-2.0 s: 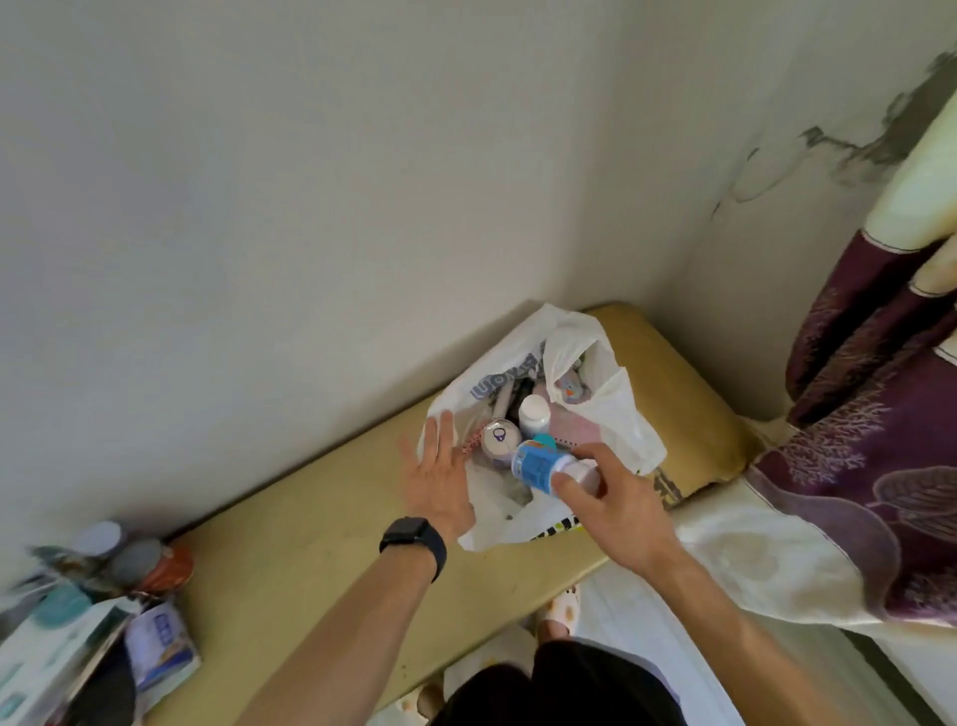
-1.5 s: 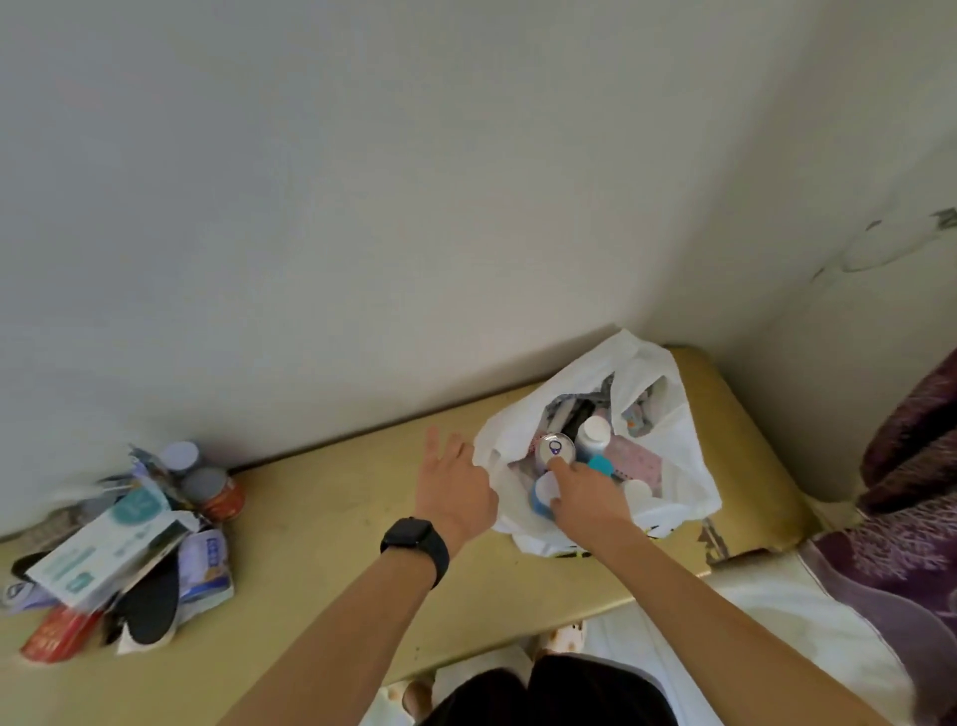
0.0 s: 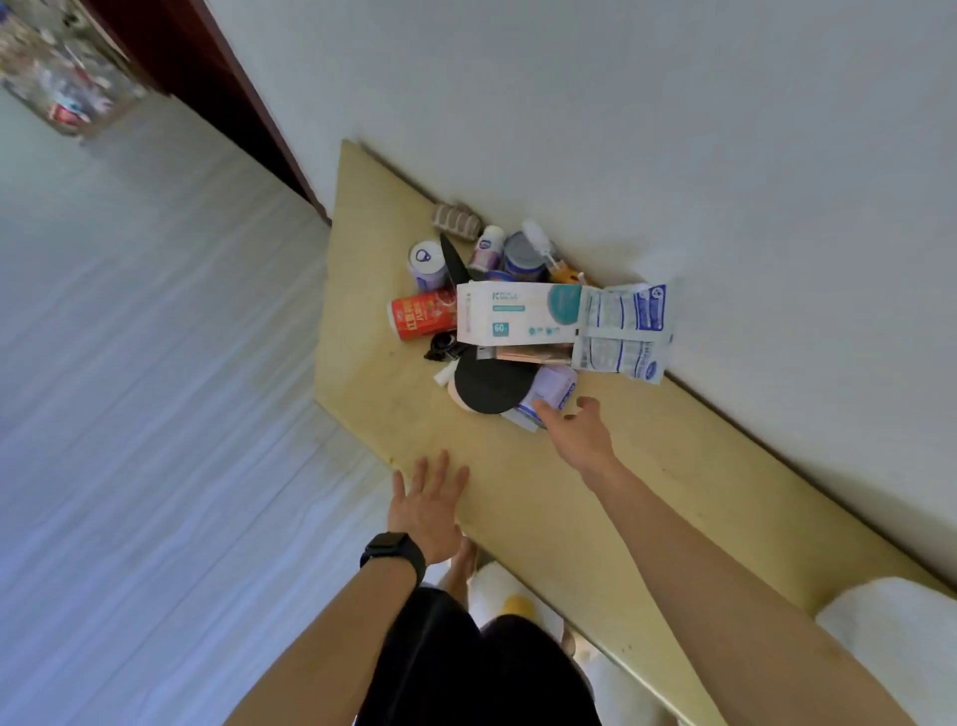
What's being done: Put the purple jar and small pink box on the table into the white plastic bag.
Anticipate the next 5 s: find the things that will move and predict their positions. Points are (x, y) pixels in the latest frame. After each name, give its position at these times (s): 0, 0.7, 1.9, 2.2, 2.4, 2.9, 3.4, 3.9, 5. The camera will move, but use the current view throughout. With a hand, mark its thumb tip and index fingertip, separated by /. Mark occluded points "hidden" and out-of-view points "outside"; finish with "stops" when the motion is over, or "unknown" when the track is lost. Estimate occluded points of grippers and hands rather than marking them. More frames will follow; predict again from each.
white plastic bag: (905, 644) (905, 644) (905, 644) (905, 644) (905, 644) (905, 644) (894, 686) (941, 719) (926, 725)
purple can: (550, 389) (616, 521) (784, 642) outside outside outside outside outside outside
flat pink cartoon packet: (529, 355) (529, 355) (642, 502) (925, 640) outside outside outside stops
left hand: (457, 518)/(463, 460) (487, 449)/(466, 442) (609, 497)/(606, 495) (901, 620)/(888, 618) outside outside (922, 705)/(939, 670) outside outside
right hand: (537, 398)/(575, 402) (608, 519)/(615, 504) (815, 640)/(760, 583) outside outside outside outside outside outside

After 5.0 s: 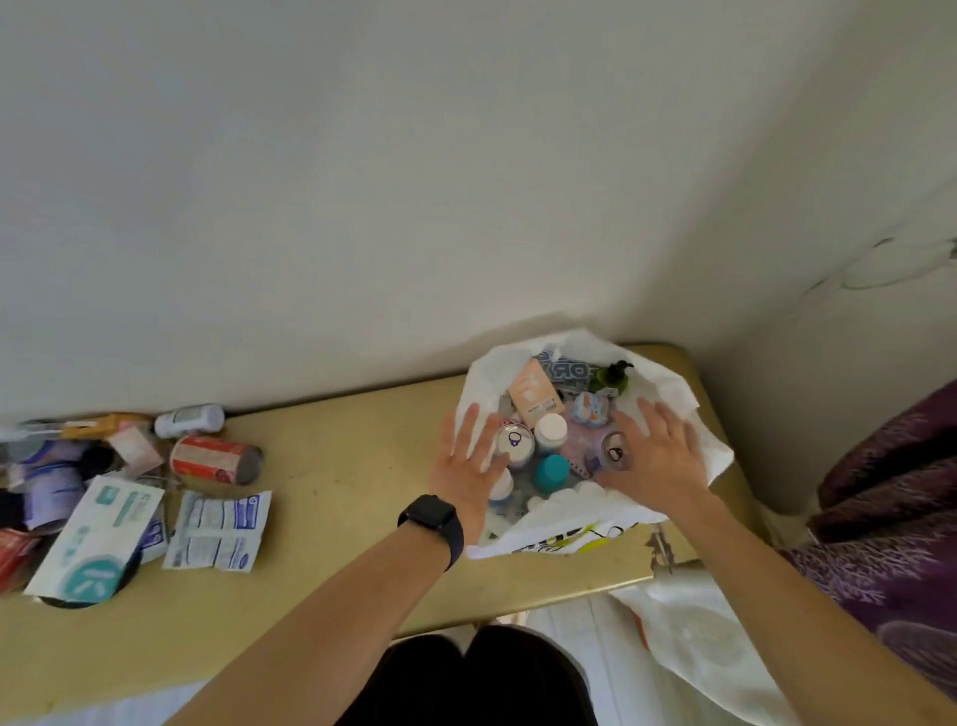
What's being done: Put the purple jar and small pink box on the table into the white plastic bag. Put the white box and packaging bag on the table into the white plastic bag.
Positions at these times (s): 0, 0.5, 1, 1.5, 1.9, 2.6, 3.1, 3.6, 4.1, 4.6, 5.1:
white plastic bag: (591, 449) (574, 440) (556, 449) (556, 449) (556, 449) (556, 449) (556, 449) (556, 449) (556, 449) (541, 439) (569, 431)
white and teal box: (96, 540) (96, 540) (96, 540) (96, 540) (138, 519) (91, 512) (342, 456) (582, 404) (580, 372) (564, 386) (564, 386)
white and blue packaging bag: (218, 530) (218, 530) (218, 530) (218, 530) (212, 540) (242, 579) (503, 542) (659, 522) (695, 508) (644, 473) (528, 454)
left hand: (484, 491)/(499, 433) (487, 473)/(498, 410) (248, 572)/(220, 520) (60, 636)/(18, 619) (94, 567)/(41, 511) (39, 532)/(12, 473) (290, 464)/(292, 421) (598, 363)/(587, 384) (573, 347)/(571, 365) (522, 396)/(505, 399) (456, 441)/(443, 464)
right hand: (594, 474)/(618, 404) (613, 476)/(641, 393) (291, 579)/(293, 524) (202, 571)/(269, 540) (221, 555)/(229, 549) (262, 613)/(247, 582) (530, 583)/(539, 586) (705, 561)/(710, 558) (734, 546)/(743, 542) (682, 500)/(688, 498) (549, 465)/(563, 468)

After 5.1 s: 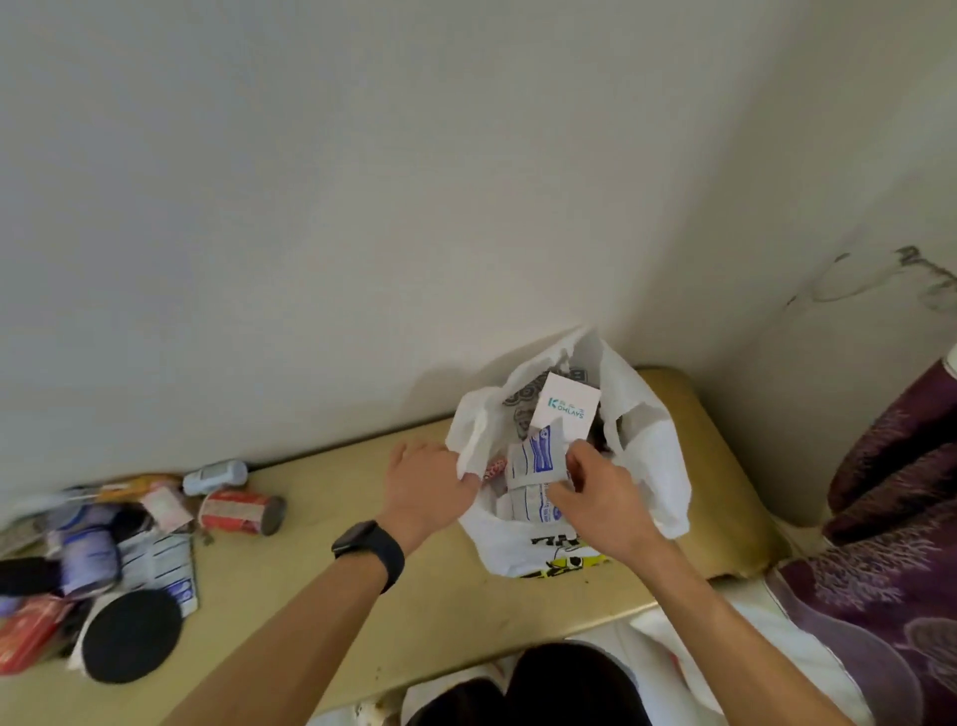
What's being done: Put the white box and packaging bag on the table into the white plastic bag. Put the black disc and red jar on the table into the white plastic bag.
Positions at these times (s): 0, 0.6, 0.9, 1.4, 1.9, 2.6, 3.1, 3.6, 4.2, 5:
white plastic bag: (576, 457) (579, 454) (592, 461) (583, 466) (617, 443) (617, 443) (617, 443) (617, 443) (617, 443) (571, 469)
white and blue packaging bag: (535, 475) (504, 476) stops
black disc: (132, 635) (132, 635) (132, 635) (132, 635) (132, 635) (132, 635) (136, 635) (118, 651) (347, 464) hidden
red can: (241, 512) (241, 512) (241, 512) (241, 512) (241, 512) (229, 516) (268, 572) (293, 614) (505, 646) (694, 624)
left hand: (468, 470)/(457, 493) (451, 461)/(434, 429) (488, 455)/(519, 445) (497, 575)/(490, 463) (317, 551)/(298, 519) outside/(119, 723) (96, 649)/(75, 685) (92, 655)/(95, 665) (304, 481)/(308, 480) (519, 501)/(504, 452)
right hand: (555, 482)/(567, 482) (592, 472)/(609, 442) (687, 468)/(676, 418) (703, 509)/(726, 450) (389, 566)/(373, 537) (203, 555)/(193, 506) (230, 609)/(229, 553) (236, 637)/(267, 575) (465, 642)/(483, 583) (697, 595)/(714, 564)

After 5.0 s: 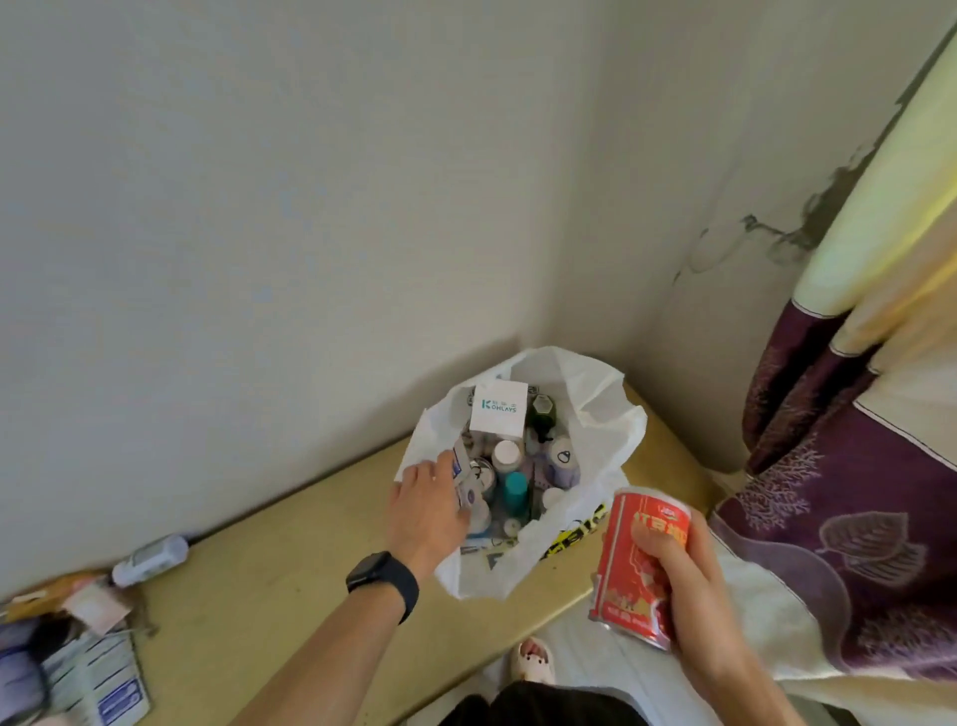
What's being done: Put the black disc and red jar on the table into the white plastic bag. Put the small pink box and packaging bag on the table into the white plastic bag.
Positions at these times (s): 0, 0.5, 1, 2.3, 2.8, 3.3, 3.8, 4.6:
white plastic bag: (523, 467) (546, 449) (545, 463) (539, 469) (562, 460) (558, 455) (544, 463) (544, 463)
red can: (640, 567) (542, 435) (545, 504) hidden hidden hidden hidden hidden
left hand: (471, 501)/(449, 458) (427, 505)/(431, 526) (416, 502)/(417, 494) (408, 509)/(400, 503) (433, 491)/(428, 489) (425, 505)/(417, 449) outside/(213, 701) outside
right hand: (630, 535)/(641, 507) (511, 436)/(557, 396) (526, 544)/(542, 478) (482, 552)/(471, 507) (598, 505)/(609, 469) (537, 468)/(540, 430) (243, 717)/(215, 705) outside/(143, 654)

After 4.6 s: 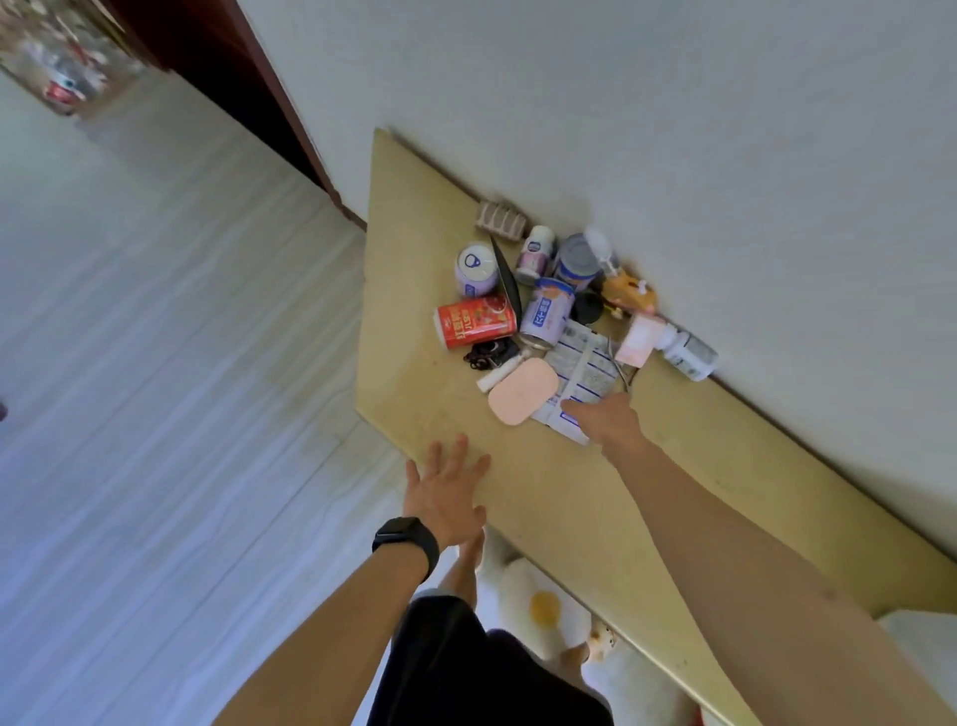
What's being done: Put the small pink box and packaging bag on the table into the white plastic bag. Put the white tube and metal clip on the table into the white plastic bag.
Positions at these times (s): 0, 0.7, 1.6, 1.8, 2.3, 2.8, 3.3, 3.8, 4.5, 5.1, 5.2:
white plastic bag: (920, 659) (920, 659) (920, 659) (920, 659) (920, 659) (920, 659) outside outside outside outside outside
pink oval box: (523, 391) (547, 421) (639, 512) (759, 560) outside outside stops
white and blue packaging bag: (577, 379) (625, 470) (812, 646) outside outside outside outside outside outside outside outside
left hand: (483, 503)/(485, 450) (548, 432)/(541, 390) (676, 504)/(658, 512) (812, 580)/(790, 569) outside outside outside outside outside outside outside
right hand: (557, 400)/(611, 402) (646, 495)/(651, 509) (810, 667)/(816, 639) outside outside outside outside outside outside outside outside

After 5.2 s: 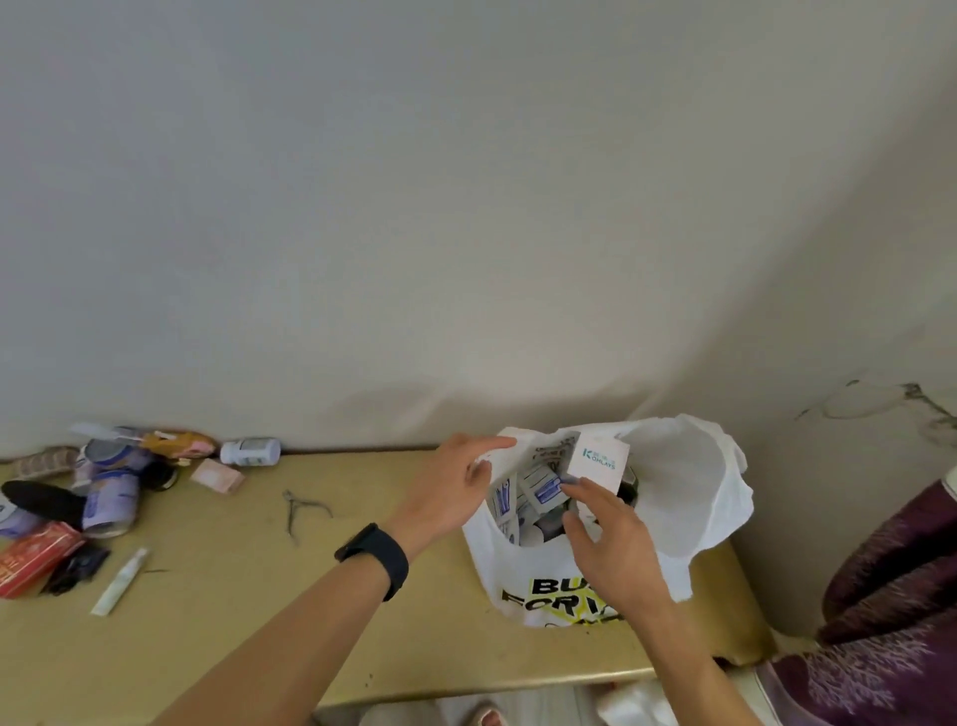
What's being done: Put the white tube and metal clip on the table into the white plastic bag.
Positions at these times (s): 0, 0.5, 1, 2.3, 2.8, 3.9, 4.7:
small white tube: (120, 582) (120, 582) (120, 582) (196, 590) (421, 432) hidden hidden
metal clip: (302, 510) (302, 510) (302, 510) (329, 617) (483, 584) (649, 665) hidden
left hand: (489, 461)/(517, 439) (286, 560)/(289, 527) (92, 715)/(102, 656) (192, 606)/(188, 605) (425, 454)/(420, 443) (581, 503)/(597, 484) (528, 448)/(527, 480)
right hand: (570, 515)/(563, 488) (338, 574)/(333, 540) (244, 570)/(268, 528) (302, 642)/(328, 631) (462, 587)/(456, 584) (631, 628)/(630, 627) (557, 501)/(559, 503)

